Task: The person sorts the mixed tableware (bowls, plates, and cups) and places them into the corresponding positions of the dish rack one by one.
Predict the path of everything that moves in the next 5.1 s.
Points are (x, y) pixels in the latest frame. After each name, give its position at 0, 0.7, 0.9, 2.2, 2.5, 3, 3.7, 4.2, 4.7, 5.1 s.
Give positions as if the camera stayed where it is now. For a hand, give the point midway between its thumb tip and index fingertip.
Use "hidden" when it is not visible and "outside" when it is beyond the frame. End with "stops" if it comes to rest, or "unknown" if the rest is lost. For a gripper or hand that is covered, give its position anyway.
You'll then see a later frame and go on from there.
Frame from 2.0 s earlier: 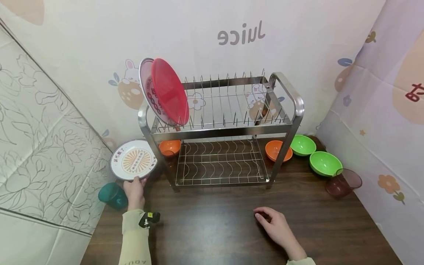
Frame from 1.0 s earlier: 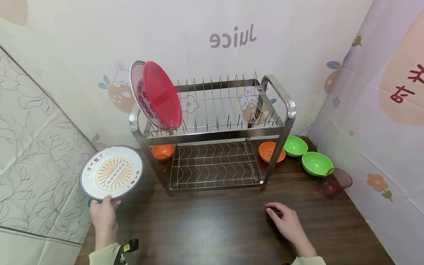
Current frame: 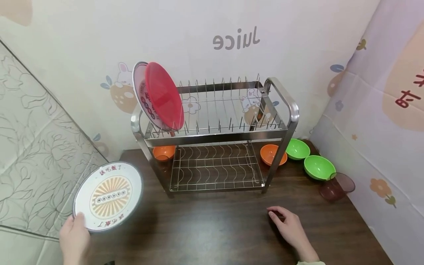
white plate with orange sunburst pattern: (108, 197) (137, 214) (150, 216) (212, 216) (217, 216) (220, 216) (228, 212) (236, 204) (244, 196) (253, 185)
left hand: (82, 213) (110, 213) (124, 213) (194, 208) (199, 208) (202, 209) (202, 214) (189, 214) (175, 215) (171, 221)
right hand: (275, 211) (272, 210) (263, 214) (247, 207) (249, 207) (251, 208) (260, 204) (267, 196) (279, 177) (291, 165)

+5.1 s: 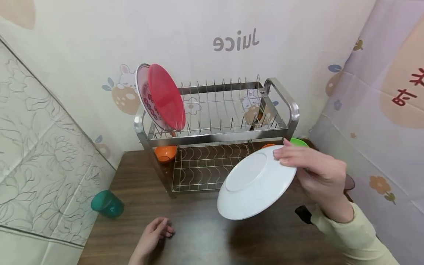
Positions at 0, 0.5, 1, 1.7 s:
white plate with orange sunburst pattern: (256, 183) (261, 148) (230, 99) hidden
left hand: (173, 221) (180, 214) (199, 212) unknown
right hand: (293, 162) (304, 118) (267, 67) unknown

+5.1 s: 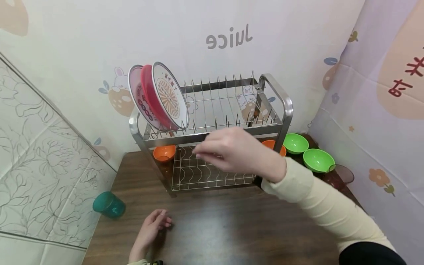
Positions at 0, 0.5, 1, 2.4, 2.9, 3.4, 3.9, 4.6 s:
translucent purple cup: (339, 177) (339, 177) (339, 177) (330, 178) (323, 181) (309, 183) (289, 187) (248, 199)
left hand: (172, 212) (173, 210) (185, 210) (188, 212) (186, 212) (162, 208) (162, 207) (188, 205)
right hand: (203, 156) (221, 188) (267, 182) (338, 177) (335, 178) (323, 180) (306, 185) (266, 198)

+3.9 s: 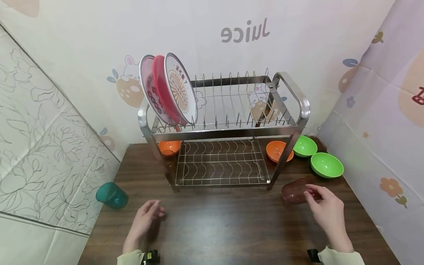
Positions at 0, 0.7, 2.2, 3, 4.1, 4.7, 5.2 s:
translucent purple cup: (299, 191) (257, 202) (220, 203) (214, 201) (204, 179) (196, 157) (193, 147)
left hand: (165, 202) (192, 202) (220, 209) (220, 198) (211, 175) (203, 154) (201, 145)
right hand: (315, 190) (272, 201) (242, 201) (233, 205) (238, 207) (265, 204) (269, 207)

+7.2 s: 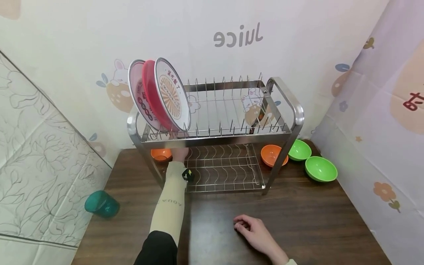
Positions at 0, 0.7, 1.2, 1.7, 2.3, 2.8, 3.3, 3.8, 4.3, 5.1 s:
translucent brown cup: (160, 167) (160, 167) (160, 167) (160, 167) (160, 167) (160, 167) (160, 167) (160, 167) (161, 169) (156, 176)
right hand: (241, 225) (242, 224) (257, 211) (266, 207) (266, 208) (266, 206) (256, 211) (244, 220) (239, 225) (243, 221)

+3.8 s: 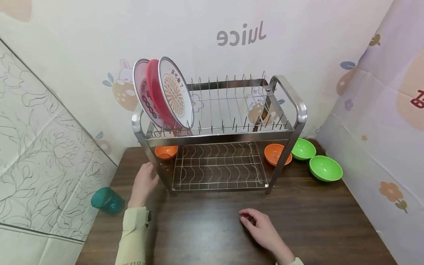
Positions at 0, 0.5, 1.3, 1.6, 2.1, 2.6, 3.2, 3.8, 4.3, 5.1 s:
translucent brown cup: (166, 165) (165, 166) (160, 174) (154, 177) (145, 185) (148, 194) (162, 211) (189, 217) (209, 220) (219, 222)
left hand: (164, 169) (173, 169) (162, 174) (159, 173) (150, 179) (149, 188) (161, 203) (189, 208) (204, 212) (209, 214)
right hand: (246, 218) (242, 223) (246, 219) (251, 215) (262, 208) (270, 204) (268, 206) (248, 216) (242, 219) (235, 224)

